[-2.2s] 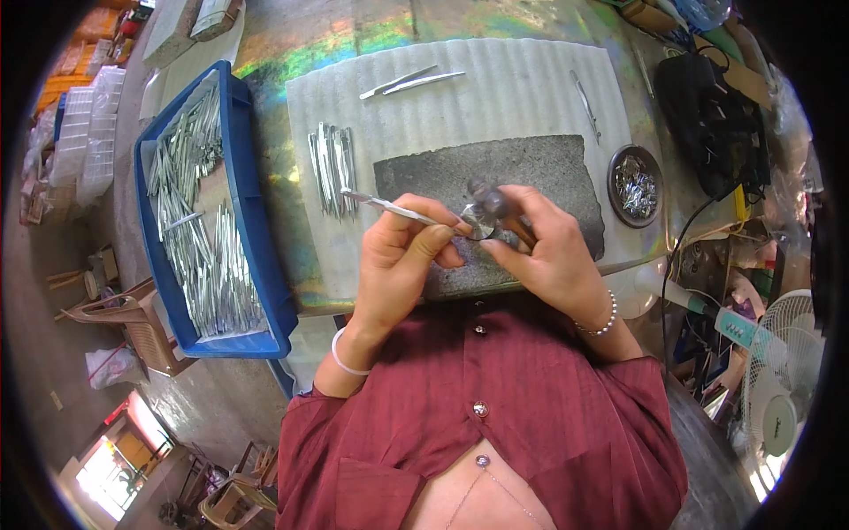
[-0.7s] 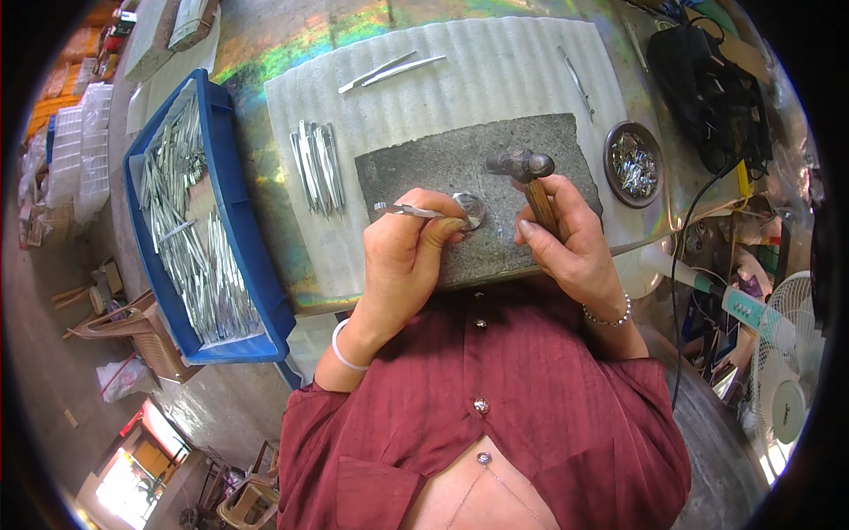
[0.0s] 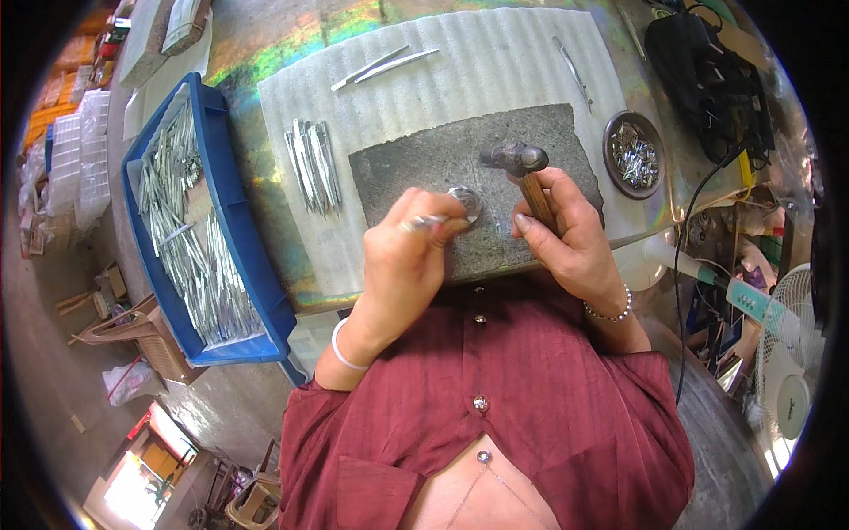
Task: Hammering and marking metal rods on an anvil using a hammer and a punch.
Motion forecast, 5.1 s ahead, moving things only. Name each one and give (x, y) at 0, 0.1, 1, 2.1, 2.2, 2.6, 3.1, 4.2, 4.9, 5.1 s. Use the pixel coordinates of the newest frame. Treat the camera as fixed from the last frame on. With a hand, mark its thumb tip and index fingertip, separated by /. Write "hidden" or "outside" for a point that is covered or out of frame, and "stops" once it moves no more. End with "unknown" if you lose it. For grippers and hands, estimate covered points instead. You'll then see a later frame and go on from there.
ball-peen hammer with wooden handle: (529, 184) (527, 185) (381, 355) (376, 348) (372, 349) (364, 467) (435, 412) (514, 491) (495, 199) (488, 169)
slim silver metal rod: (427, 220) (460, 247) (484, 240) (479, 229) (480, 229) (480, 231) hidden (451, 210) (380, 192) (394, 185)
left hand: (448, 220)/(453, 213) (445, 228)/(463, 214) (475, 241)/(468, 225) (472, 236)/(477, 223) (473, 240)/(478, 226) (457, 232)/(471, 221) unknown
right hand: (523, 221)/(522, 180) (520, 219)/(519, 177) (486, 281)/(475, 266) (489, 284)/(475, 267) (493, 283)/(475, 268) (570, 313)/(566, 257) (570, 322)/(555, 276) (613, 304)/(622, 241) (563, 213)/(553, 169) (592, 154)/(589, 121)

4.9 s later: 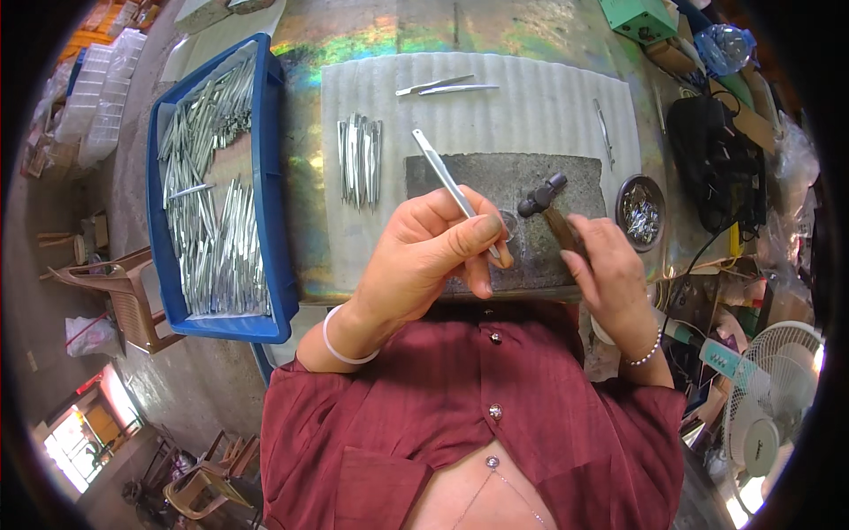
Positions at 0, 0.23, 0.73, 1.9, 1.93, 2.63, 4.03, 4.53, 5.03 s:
ball-peen hammer with wooden handle: (554, 220) (555, 195) stops
slim silver metal rod: (455, 193) (467, 191) (485, 191) (528, 256) (531, 256) hidden hidden (525, 272) (537, 298)
thin metal rod with screw fitting: (604, 131) (604, 131) (604, 125) (573, 219) (572, 222) (558, 231) (556, 238) (532, 266) (545, 287)
left hand: (482, 219)/(495, 224) (493, 211)/(501, 210) (512, 220)/(501, 192) (521, 284)/(528, 264) (523, 285)/(529, 263) (526, 268)/(529, 242) (537, 275)/(528, 266) (547, 247)/(529, 244) (567, 281)/(548, 273)
right hand: (580, 250)/(580, 212) (612, 205)/(615, 178) (605, 121)/(608, 103) (559, 236)/(562, 213) (555, 240)/(560, 219) (547, 244)/(555, 221) (540, 258)/(554, 242) (542, 198)/(546, 216) (570, 226)/(568, 246)

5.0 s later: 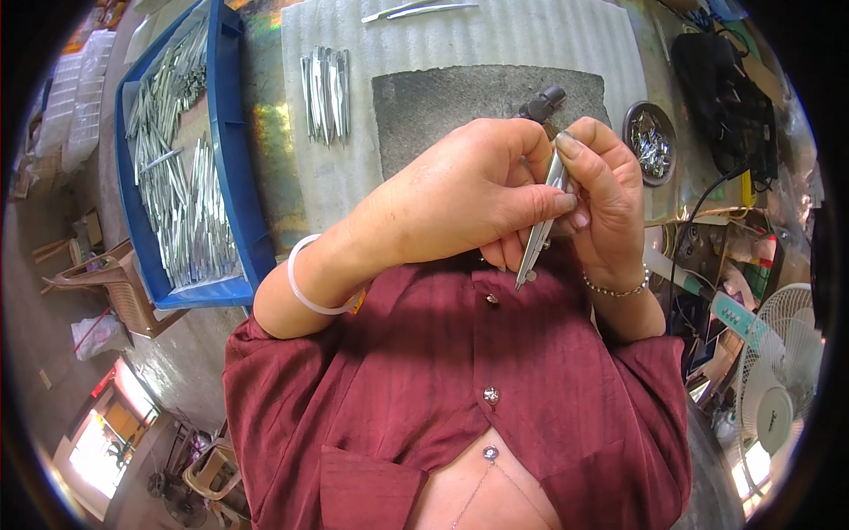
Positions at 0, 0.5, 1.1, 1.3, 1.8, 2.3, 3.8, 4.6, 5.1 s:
slim silver metal rod: (537, 225) (543, 212) (507, 124) (455, 85) (519, 130) (506, 187) (516, 190) (519, 198) (518, 189)
thin metal rod with screw fitting: (547, 212) (548, 203) (636, 103) (620, 64) (599, 42) stops
left hand: (575, 202)/(549, 195) (580, 185)/(553, 185) (520, 109)/(508, 108) (462, 75)/(461, 69) (482, 112)/(483, 110) (493, 229)/(486, 218) (517, 216)/(523, 190) (525, 222)/(520, 202) (514, 206)/(530, 189)
right hand: (572, 137)/(572, 162) (574, 133)/(576, 155) (646, 47)/(637, 58) (612, 24)/(614, 27) (551, 167)/(546, 126) (513, 186)/(510, 179) (521, 149)/(502, 145) (527, 149)/(508, 145) (522, 154)/(510, 147)

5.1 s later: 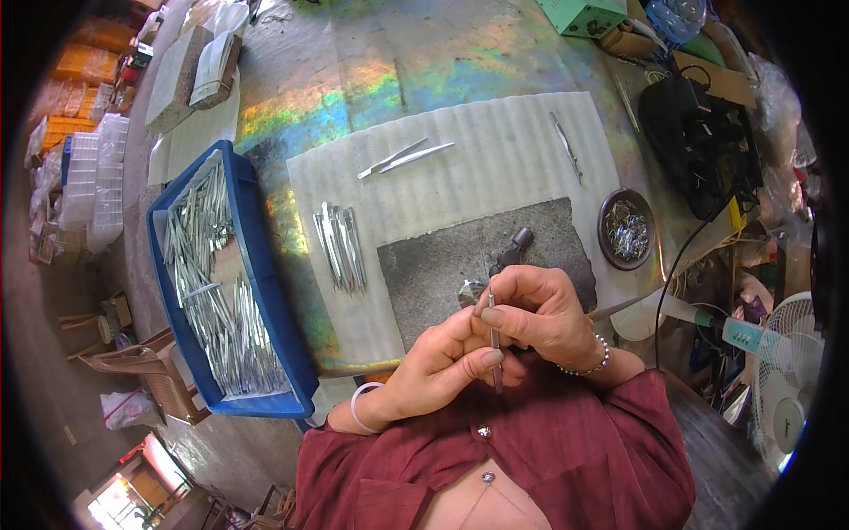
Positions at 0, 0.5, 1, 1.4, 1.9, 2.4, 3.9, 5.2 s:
slim silver metal rod: (495, 339) (490, 340) (485, 338) (482, 342) (484, 341) (478, 349) (444, 365) (478, 343)
left hand: (492, 353)/(509, 329) (490, 347)/(508, 333) (501, 364)/(471, 350) (502, 365)/(467, 350) (488, 353)/(492, 342) (481, 359)/(493, 348) (441, 373)/(454, 369) (479, 352)/(484, 347)
right hand: (493, 317)/(486, 310) (487, 310)/(481, 310) (492, 309)/(476, 310) (492, 304)/(475, 310) (480, 314)/(476, 309) (475, 323)/(473, 321) (581, 379)/(581, 373) (561, 379)/(562, 377)

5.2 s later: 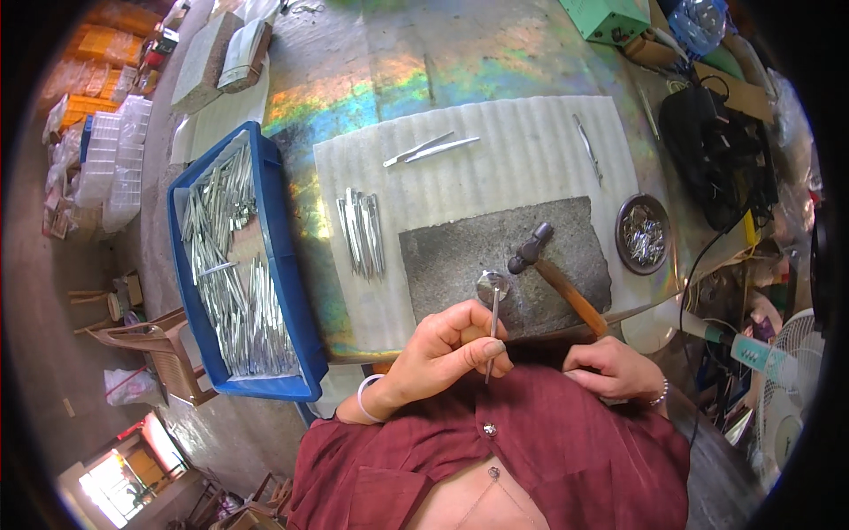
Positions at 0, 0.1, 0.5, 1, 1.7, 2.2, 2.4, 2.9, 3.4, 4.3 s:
ball-peen hammer with wooden handle: (556, 278) (556, 278) (556, 278) (556, 278) (556, 278) (556, 278) (556, 278) (556, 278) (556, 278) (554, 261)
slim silver metal rod: (492, 334) (494, 330) (514, 330) (511, 324) (490, 334) (466, 336) (464, 334) (384, 300) (349, 213) hidden
slim silver metal rod: (418, 148) (418, 148) (418, 148) (418, 148) (418, 148) (418, 148) (418, 148) (418, 148) (418, 148) (383, 131)
left hand: (493, 343)/(498, 339) (495, 340)/(499, 335) (517, 340)/(521, 332) (517, 337)/(518, 328) (507, 349)/(496, 338) (488, 352)/(463, 345) (487, 349)/(461, 344) (370, 304)/(384, 290) (362, 227)/(348, 218) (366, 164)/(356, 161)
right hand: (572, 378)/(573, 377) (557, 349)/(550, 340) (519, 298)/(512, 295) (514, 293)/(504, 294) (495, 303)/(483, 305) (467, 300)/(454, 301) (466, 297)/(452, 298) (462, 324)/(447, 301) (538, 304)/(535, 290) (567, 282)/(563, 247)

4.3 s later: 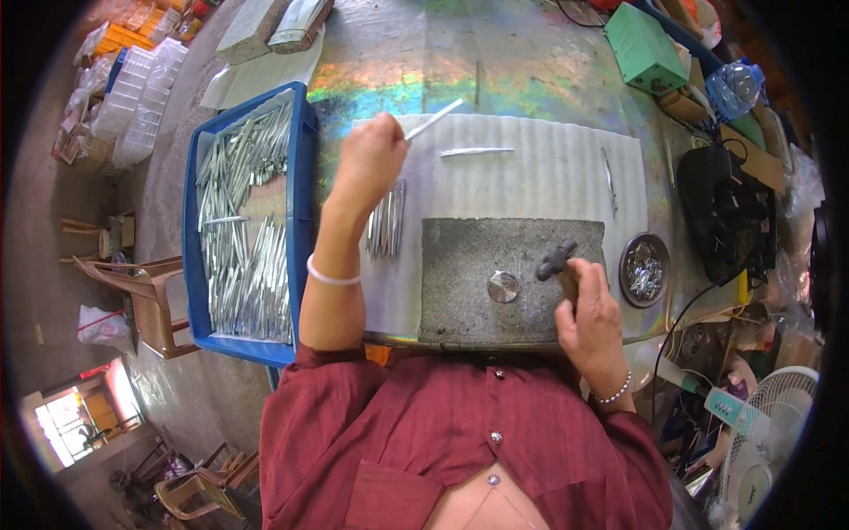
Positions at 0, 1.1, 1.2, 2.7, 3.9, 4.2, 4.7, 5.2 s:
ball-peen hammer with wooden handle: (565, 276) (658, 258) (660, 259) (562, 291) (561, 278) (516, 284) (503, 275) (585, 261)
slim silver metal rod: (431, 121) (460, 269) (458, 267) (464, 266) (440, 269) (428, 264) (432, 267) (437, 268)
left hand: (407, 148)/(398, 142) (472, 277)/(477, 263) (471, 275)/(476, 262) (483, 283)/(491, 274) (460, 284)/(466, 279) (455, 281)/(459, 277) (469, 289)/(469, 282) (475, 290)/(475, 283)
right hand: (572, 298)/(576, 265) (652, 261)/(654, 265) (652, 262)/(655, 266) (529, 321)/(529, 295) (528, 312)/(537, 277) (510, 310)/(522, 274) (504, 306)/(513, 267) (576, 280)/(576, 245)

